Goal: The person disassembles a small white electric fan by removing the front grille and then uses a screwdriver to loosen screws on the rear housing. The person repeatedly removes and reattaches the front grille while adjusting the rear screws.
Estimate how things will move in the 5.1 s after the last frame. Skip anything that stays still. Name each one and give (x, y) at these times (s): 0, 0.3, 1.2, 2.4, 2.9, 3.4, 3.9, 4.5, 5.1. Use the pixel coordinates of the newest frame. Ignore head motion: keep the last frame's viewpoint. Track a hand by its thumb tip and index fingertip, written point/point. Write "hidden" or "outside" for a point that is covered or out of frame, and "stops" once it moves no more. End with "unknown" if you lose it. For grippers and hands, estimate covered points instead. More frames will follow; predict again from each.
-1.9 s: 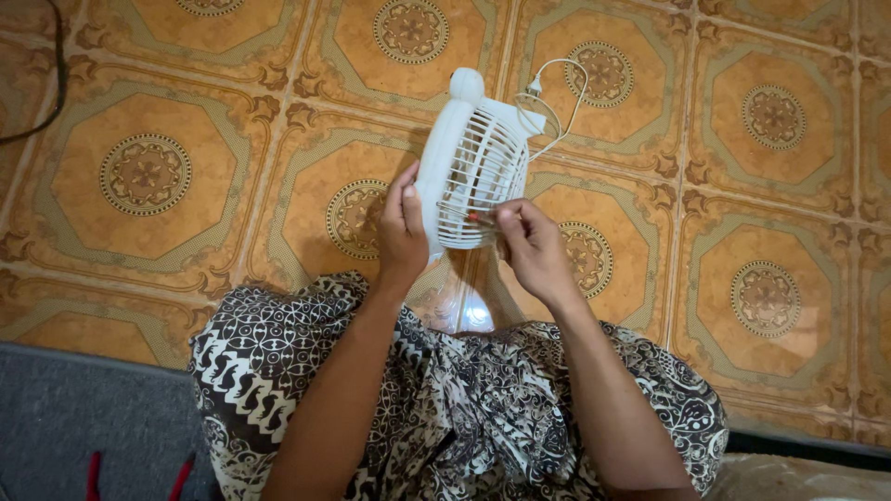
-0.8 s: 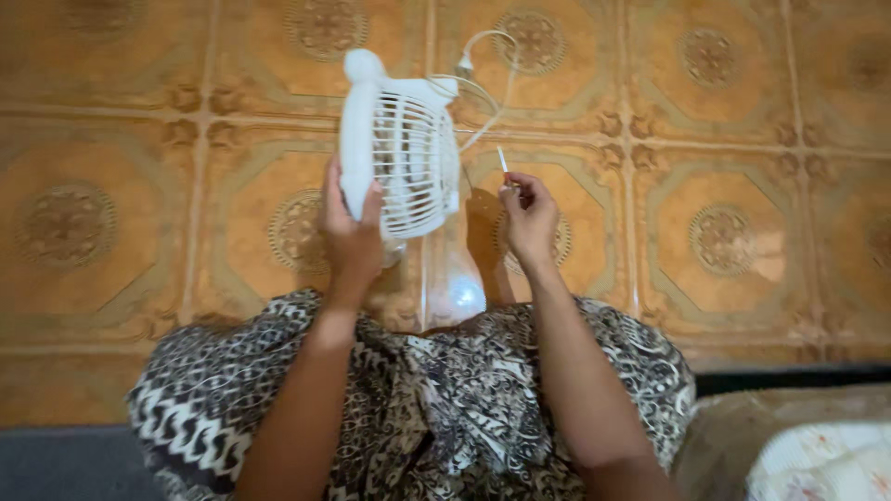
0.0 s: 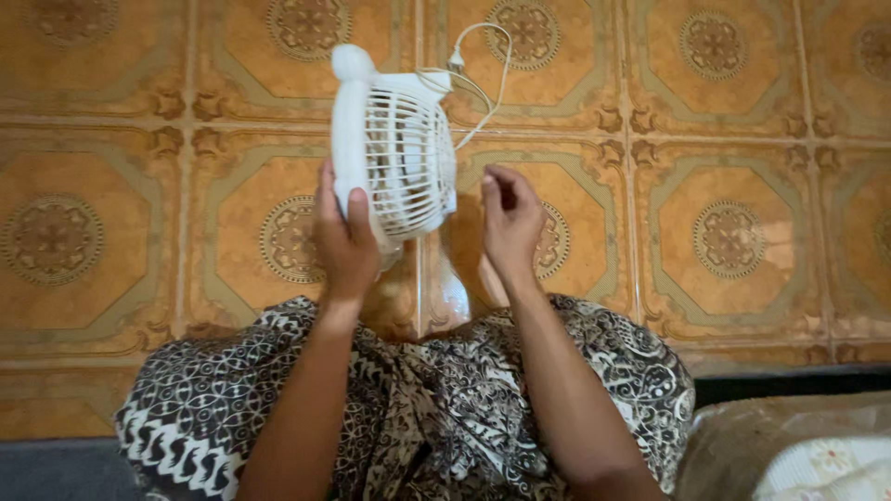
small white electric fan: (390, 156) (412, 148) (423, 140) (421, 132) (414, 134) (421, 125) (418, 124) (411, 111) (406, 111)
left hand: (356, 191)/(336, 152) (381, 191)/(358, 157) (467, 206)/(460, 163) (437, 194)/(435, 173) (398, 218)/(396, 197) (408, 221)/(390, 195) (410, 217)/(394, 190) (382, 183)/(342, 168) (380, 197)/(346, 155)
right hand: (487, 182)/(487, 173) (416, 209)/(413, 193) (483, 195)/(469, 187) (483, 193)/(472, 185) (494, 190)/(492, 176) (495, 194)/(496, 177) (464, 186)/(462, 180) (466, 147)/(469, 149) (448, 168)/(465, 137)

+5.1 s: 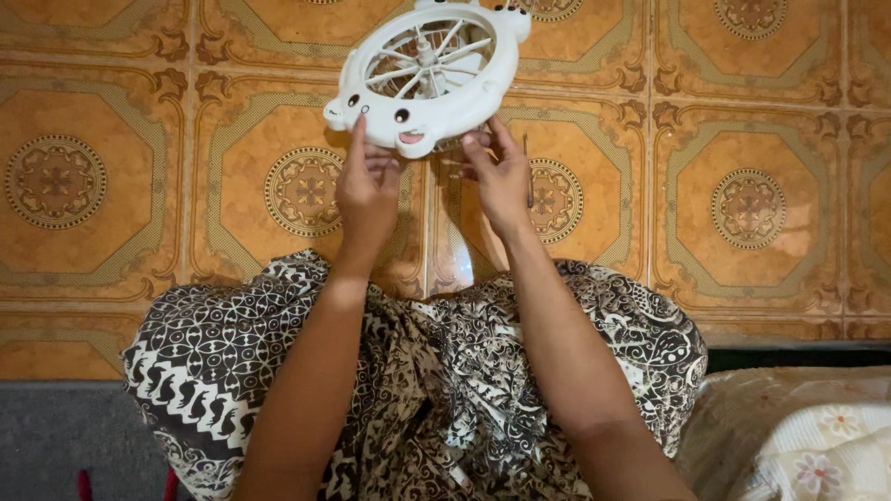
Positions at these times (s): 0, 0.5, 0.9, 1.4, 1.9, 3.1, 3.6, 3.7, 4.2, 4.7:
small white electric fan: (429, 77) (430, 85) (430, 89) (434, 87) (444, 83) (418, 86) (403, 81) (401, 87) (412, 121) (405, 124)
small screwdriver with red collar: (529, 178) (529, 178) (529, 178) (529, 178) (529, 178) (529, 178) (508, 169) (503, 173) (469, 170) (437, 170)
left hand: (397, 165)/(364, 119) (402, 167)/(406, 119) (412, 173)/(409, 124) (416, 176)/(401, 125) (392, 192)/(378, 155) (385, 171)/(367, 127) (359, 158)/(342, 134) (354, 163)/(344, 139) (351, 168)/(369, 174) (363, 170)/(367, 164)
right hand: (468, 139)/(487, 108) (448, 165)/(473, 124) (471, 151)/(495, 121) (479, 148)/(490, 120) (514, 137)/(532, 110) (506, 194)/(514, 169) (508, 194)/(518, 166) (511, 191)/(519, 169) (496, 175)/(495, 157) (480, 182)/(478, 156)

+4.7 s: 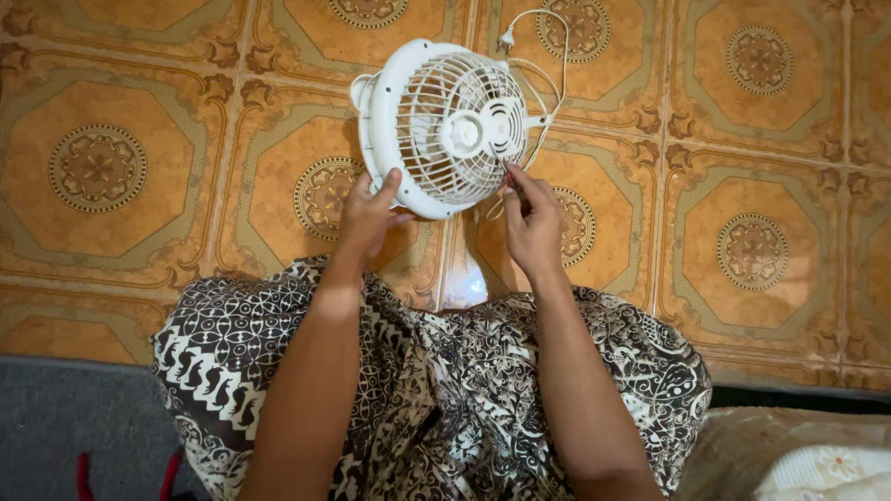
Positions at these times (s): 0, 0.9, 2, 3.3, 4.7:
small white electric fan: (440, 129) (439, 126) (483, 117) (475, 124) (474, 128)
small screwdriver with red collar: (507, 175) (474, 211) (484, 205) (476, 210) (475, 212)
left hand: (396, 171)/(398, 166) (386, 159)/(394, 158) (427, 172)/(419, 146) (417, 174)/(411, 150) (420, 176)/(411, 147)
right hand: (510, 191)/(510, 165) (487, 225)/(480, 207) (492, 210)/(483, 211) (481, 214)/(480, 224) (488, 208)/(485, 221)

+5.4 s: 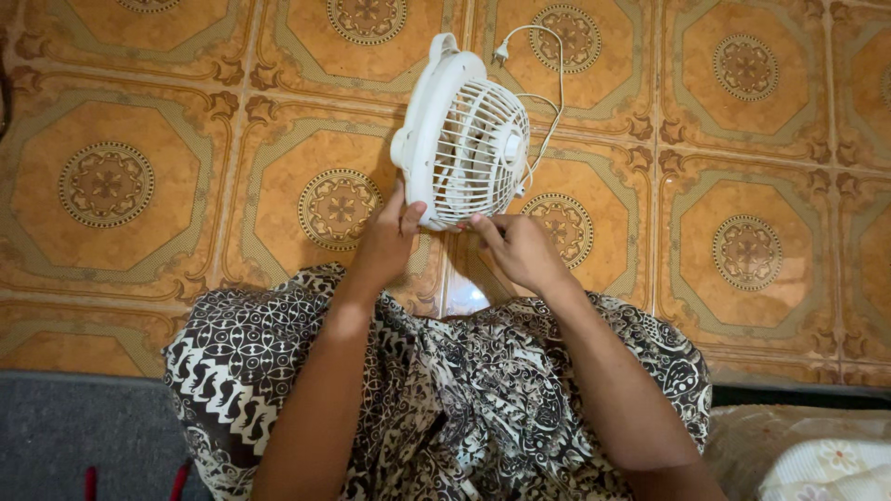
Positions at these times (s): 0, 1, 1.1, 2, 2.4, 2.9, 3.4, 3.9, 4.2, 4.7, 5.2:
left hand: (418, 202)/(405, 172) (417, 205)/(403, 174) (417, 206)/(403, 176) (415, 200)/(406, 173) (414, 200)/(405, 173) (410, 201)/(403, 175) (413, 206)/(400, 175) (420, 220)/(402, 174) stops
right hand: (472, 219)/(480, 239) (461, 228)/(476, 225) (478, 220)/(484, 234) (466, 232)/(473, 225) (468, 226)/(483, 234) (468, 232)/(479, 238) (469, 229)/(477, 236) (468, 227)/(475, 242) (454, 229)/(469, 224) stops

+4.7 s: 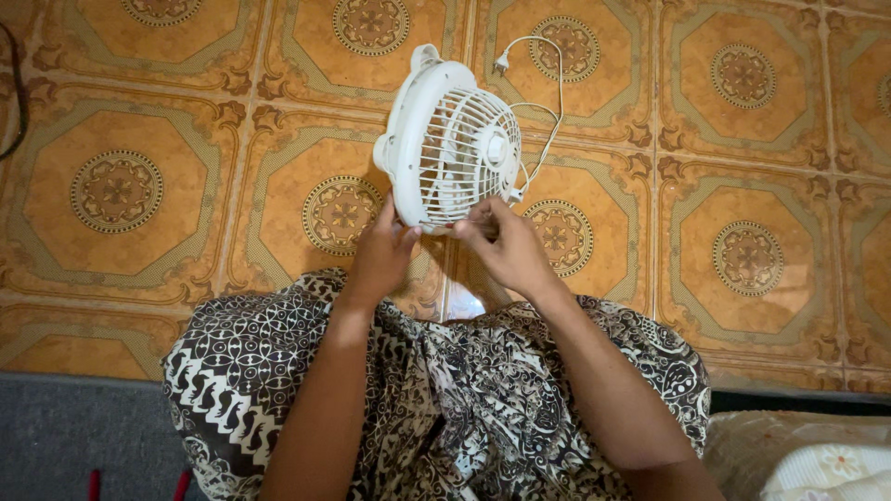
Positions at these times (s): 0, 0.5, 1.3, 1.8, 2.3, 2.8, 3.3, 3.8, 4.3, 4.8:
small screwdriver with red collar: (454, 228) (453, 228) (455, 228) (454, 228) (451, 229) (451, 228) (451, 228) (454, 227) (457, 227) (471, 221)
left hand: (419, 228)/(401, 181) (418, 226)/(403, 181) (422, 227)/(401, 181) (421, 228)/(404, 181) (415, 228)/(399, 182) (409, 225)/(396, 180) (411, 225)/(401, 185) (411, 225)/(399, 186) (426, 229)/(408, 189) (441, 227)/(434, 216)
right hand: (457, 225)/(470, 227) (456, 231)/(472, 226) (461, 236)/(465, 232) (454, 235)/(464, 230) (463, 234)/(469, 236) (458, 233)/(465, 232) (458, 229)/(465, 229) (450, 233)/(465, 229) (460, 235)/(464, 217) (475, 231)/(471, 215)

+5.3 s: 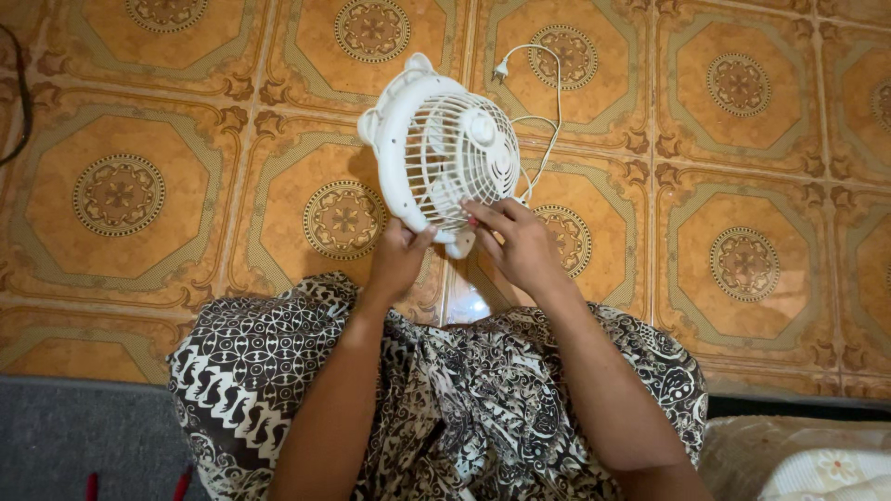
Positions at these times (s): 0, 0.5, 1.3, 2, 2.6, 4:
small white electric fan: (443, 156) (438, 160) (446, 156) (455, 162) (481, 157) (477, 153)
small screwdriver with red collar: (473, 223) (489, 235) (476, 237) stops
left hand: (431, 230)/(425, 219) (419, 214)/(412, 200) (415, 198)/(394, 176) (434, 217)/(409, 177) (455, 226)/(428, 172) (451, 227)/(416, 174)
right hand: (476, 232)/(464, 205) (493, 242)/(500, 231) (475, 239)/(480, 232) (481, 234)/(489, 235) (487, 236)/(493, 242) (478, 249)/(478, 237)

